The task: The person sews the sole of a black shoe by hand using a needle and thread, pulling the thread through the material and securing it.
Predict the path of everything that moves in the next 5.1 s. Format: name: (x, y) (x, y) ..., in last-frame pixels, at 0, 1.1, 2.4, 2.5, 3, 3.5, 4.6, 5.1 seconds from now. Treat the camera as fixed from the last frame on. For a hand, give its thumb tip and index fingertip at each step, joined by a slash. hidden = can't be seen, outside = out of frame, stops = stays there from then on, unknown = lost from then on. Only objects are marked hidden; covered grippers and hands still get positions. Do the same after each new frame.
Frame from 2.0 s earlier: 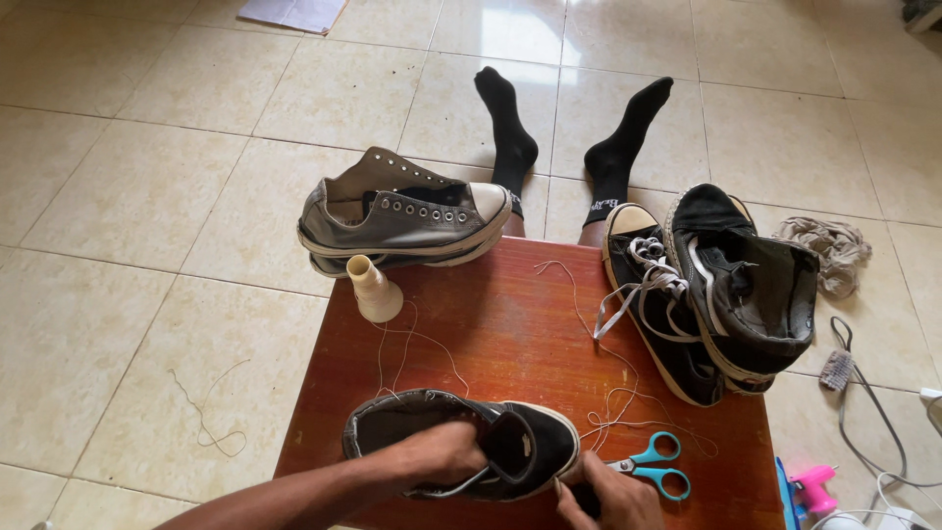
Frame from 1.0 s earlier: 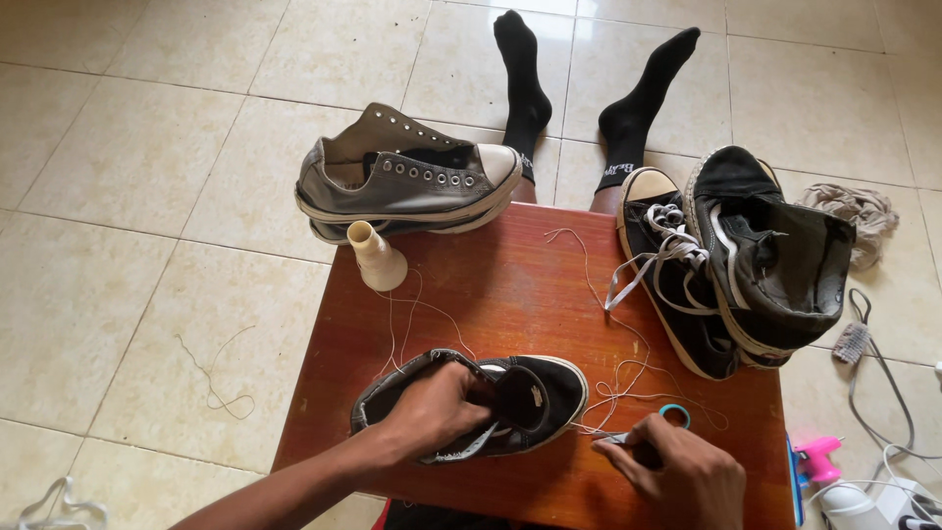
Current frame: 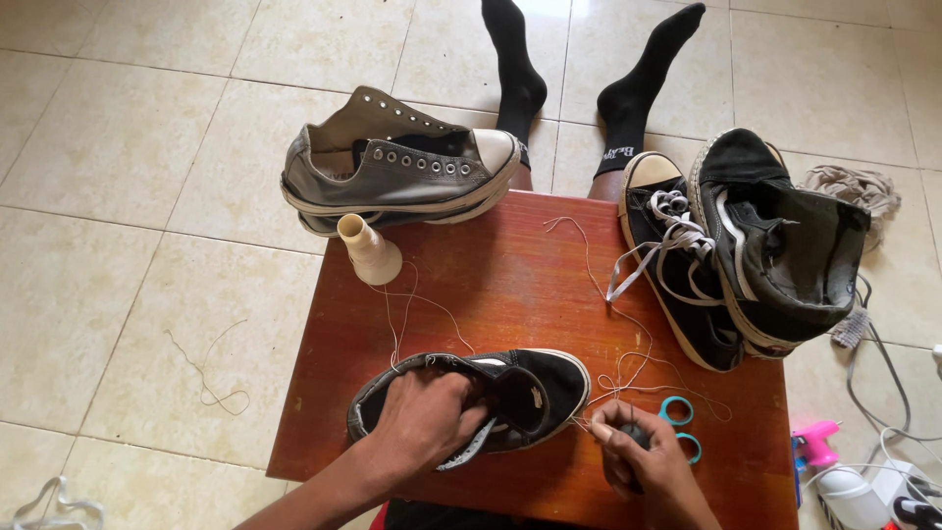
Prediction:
black sneaker with white stripe and stitched sole: (471, 403) (476, 400) (477, 403) (473, 407) (490, 417) stops
black-handled sewing awl: (631, 436) (665, 441) (715, 443) (739, 424) (748, 389) (771, 367) (685, 406) (748, 426)
white sewing thread: (618, 386) (618, 387) (620, 398) (610, 392) (648, 386) (672, 354) (603, 382) (621, 342)
left hand: (485, 401)/(462, 412) (476, 409)/(449, 429) (473, 391)/(437, 404) (480, 378)/(441, 376) (645, 427)/(635, 420) (683, 397)/(673, 401) (646, 409)/(668, 365) (548, 285)/(561, 279)
right hand: (596, 424)/(601, 433) (624, 432)/(626, 423) (668, 432)/(676, 452) (684, 411)/(697, 441) (684, 373)/(696, 397) (729, 339)/(717, 354) (634, 400)/(655, 422) (689, 399)/(686, 416)

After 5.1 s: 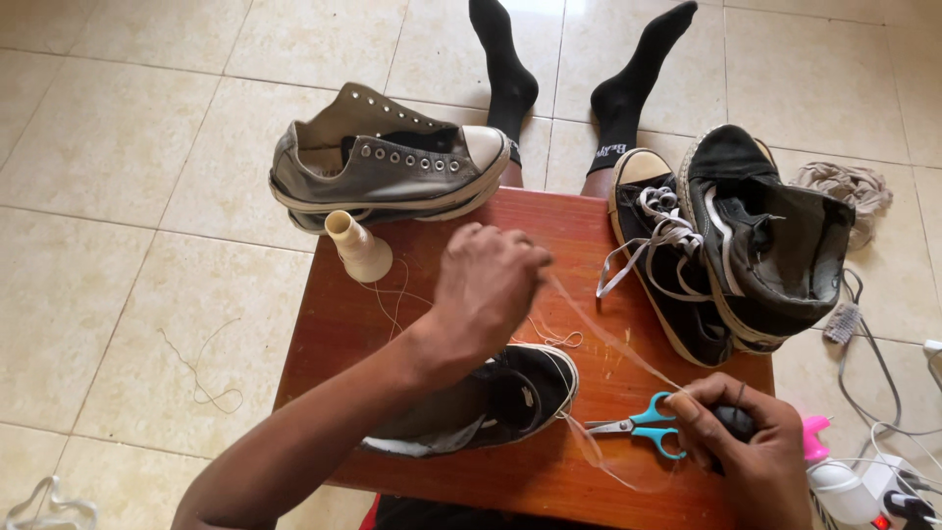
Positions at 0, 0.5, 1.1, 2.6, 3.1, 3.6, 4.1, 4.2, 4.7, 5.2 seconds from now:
black-handled sewing awl: (730, 421) (735, 414) (621, 418) (636, 428) (639, 428) (641, 433) (658, 424) (673, 422) (570, 413) (590, 408)
white sewing thread: (606, 339) (614, 325) (562, 331) (573, 337) (572, 338) (569, 334) (575, 340) (586, 345) (593, 354) (378, 359)
left hand: (533, 281)/(546, 276) (565, 293)/(571, 303) (473, 323)/(463, 327) (418, 381)/(404, 381) (424, 382)/(416, 381) (461, 413)/(440, 412) (457, 420)/(437, 400) (456, 415)/(437, 410) (500, 392)/(427, 405) (341, 339)/(343, 344)
right hand: (672, 395)/(670, 411) (683, 387)/(678, 402) (567, 406)/(586, 422) (601, 412)/(617, 433) (602, 410)/(619, 432) (600, 412)/(607, 432) (624, 405)/(638, 421) (641, 399)/(657, 409) (534, 400)/(547, 390) (552, 392)/(574, 404)

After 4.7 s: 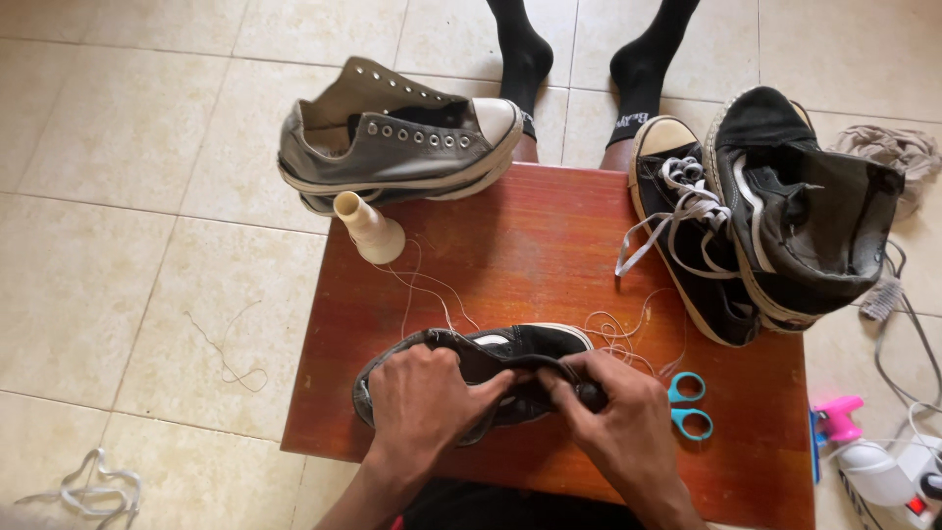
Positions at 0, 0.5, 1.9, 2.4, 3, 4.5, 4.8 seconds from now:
black-handled sewing awl: (587, 393) (608, 388) (609, 390) (641, 383) (621, 425) (588, 389) (580, 383)
white sewing thread: (611, 333) (391, 339) (602, 335) stops
left hand: (516, 372)/(442, 384) (354, 320)/(357, 325) (412, 350)/(421, 345) (522, 378)/(509, 402) (528, 368)/(533, 372) (516, 361)/(506, 392) (520, 359)/(516, 386)
right hand: (550, 380)/(563, 370) (568, 371)/(591, 383) (572, 376)/(589, 388) (629, 374)/(612, 373) (597, 416)/(590, 394) (571, 387)/(580, 383) (563, 386)/(577, 377)

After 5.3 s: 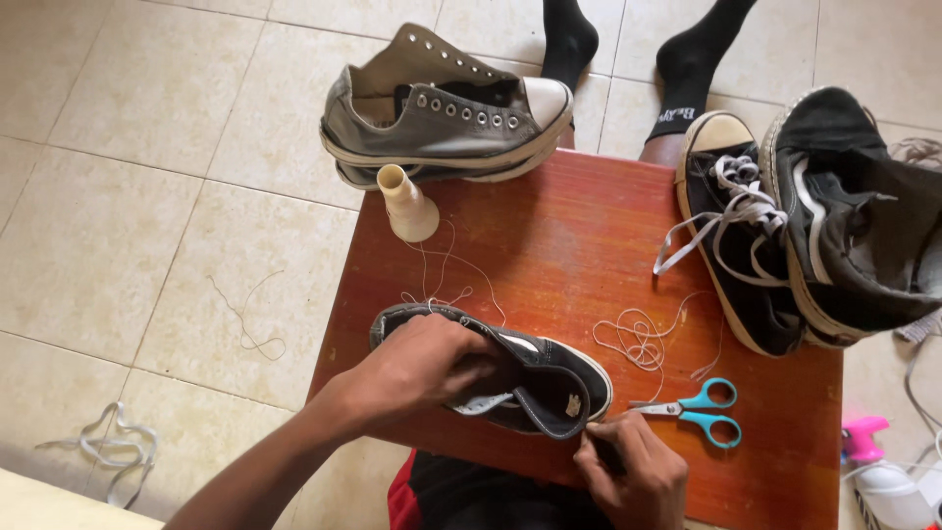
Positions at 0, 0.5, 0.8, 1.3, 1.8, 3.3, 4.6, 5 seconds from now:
black-handled sewing awl: (605, 452) (603, 452) (606, 453) (609, 452) (610, 448) (599, 431) (629, 424) (673, 428)
left hand: (488, 367)/(497, 371) (488, 365)/(481, 364) (483, 361)/(479, 363) (461, 386)/(458, 394) (503, 404)/(504, 401) (509, 393)/(531, 406) (499, 376)/(500, 377) (492, 382)/(483, 383)
right hand: (586, 433)/(592, 432) (587, 434)/(592, 433) (588, 434)/(592, 434) (589, 433)/(594, 434) (590, 429)/(595, 430) (582, 421)/(595, 421) (593, 404)/(640, 428) (635, 428)/(675, 428)

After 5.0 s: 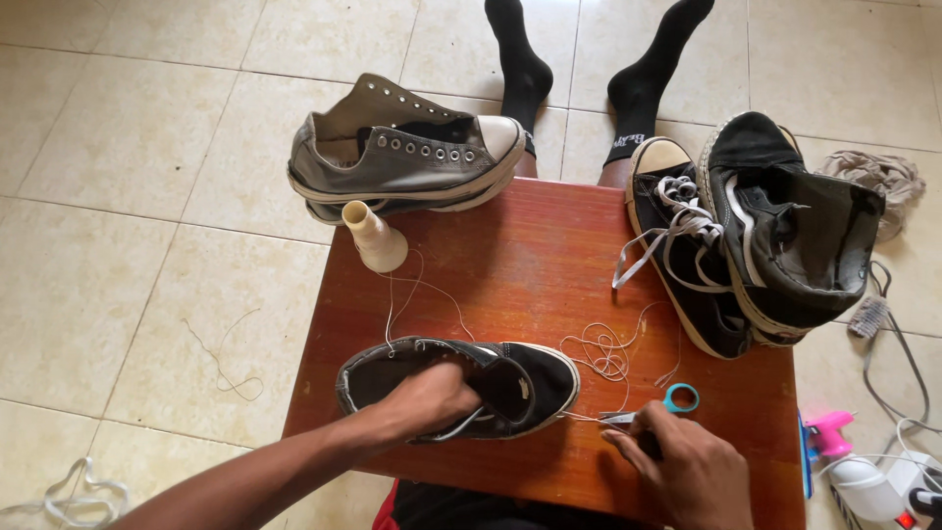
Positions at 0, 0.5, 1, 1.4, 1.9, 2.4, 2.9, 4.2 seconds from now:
black-handled sewing awl: (642, 437) (619, 452) (654, 470) (686, 471) (640, 444) (598, 441) (693, 460) (606, 351)
white sewing thread: (602, 352) (605, 355) (603, 357) (605, 358) (606, 358) (606, 354) (607, 367) (585, 338)
left hand: (464, 404)/(456, 406) (479, 395)/(434, 409) (462, 390)/(433, 404) (454, 393)/(430, 401) (430, 388)/(412, 401) (429, 364)/(412, 377) (430, 377)/(404, 399) (431, 371)/(412, 395)
right hand: (606, 440)/(643, 437) (573, 443)/(586, 427) (619, 467)/(627, 476) (652, 456)/(644, 473) (603, 430)/(609, 429) (576, 434)/(579, 409) (662, 449)/(662, 461) (562, 371)/(577, 363)

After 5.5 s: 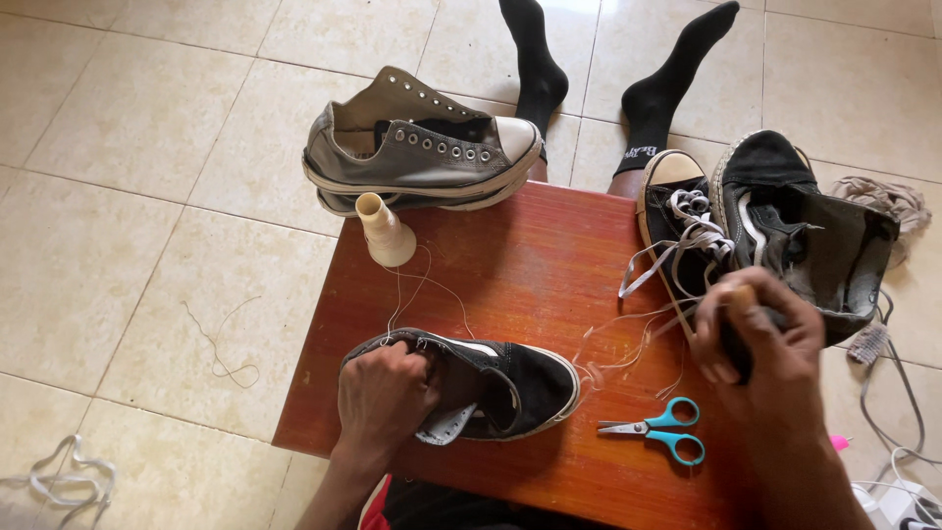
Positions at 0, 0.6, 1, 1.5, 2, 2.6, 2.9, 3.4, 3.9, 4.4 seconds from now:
black-handled sewing awl: (733, 339) (647, 328) (604, 351) (686, 326) (630, 349) (612, 373) (619, 370) (614, 367) (668, 383) (659, 380)
white sewing thread: (618, 346) (589, 308) (586, 309) (578, 314) (588, 303) (590, 304) (589, 305) (593, 306) (597, 313) (597, 312)
left hand: (436, 371)/(415, 389) (435, 370)/(414, 389) (434, 371)/(415, 390) (431, 371)/(414, 389) (434, 370)/(415, 390) (435, 372)/(411, 389) (433, 369)/(406, 393) (434, 320)/(397, 334) (437, 338)/(388, 350) (393, 369)/(352, 391)
right hand: (724, 296)/(713, 303) (606, 323)/(612, 314) (573, 360)/(590, 380) (674, 285)/(670, 298) (599, 354)/(593, 342) (611, 389)/(615, 388) (612, 399)/(597, 385) (600, 395)/(600, 384) (625, 412)/(656, 409) (636, 406)/(663, 400)

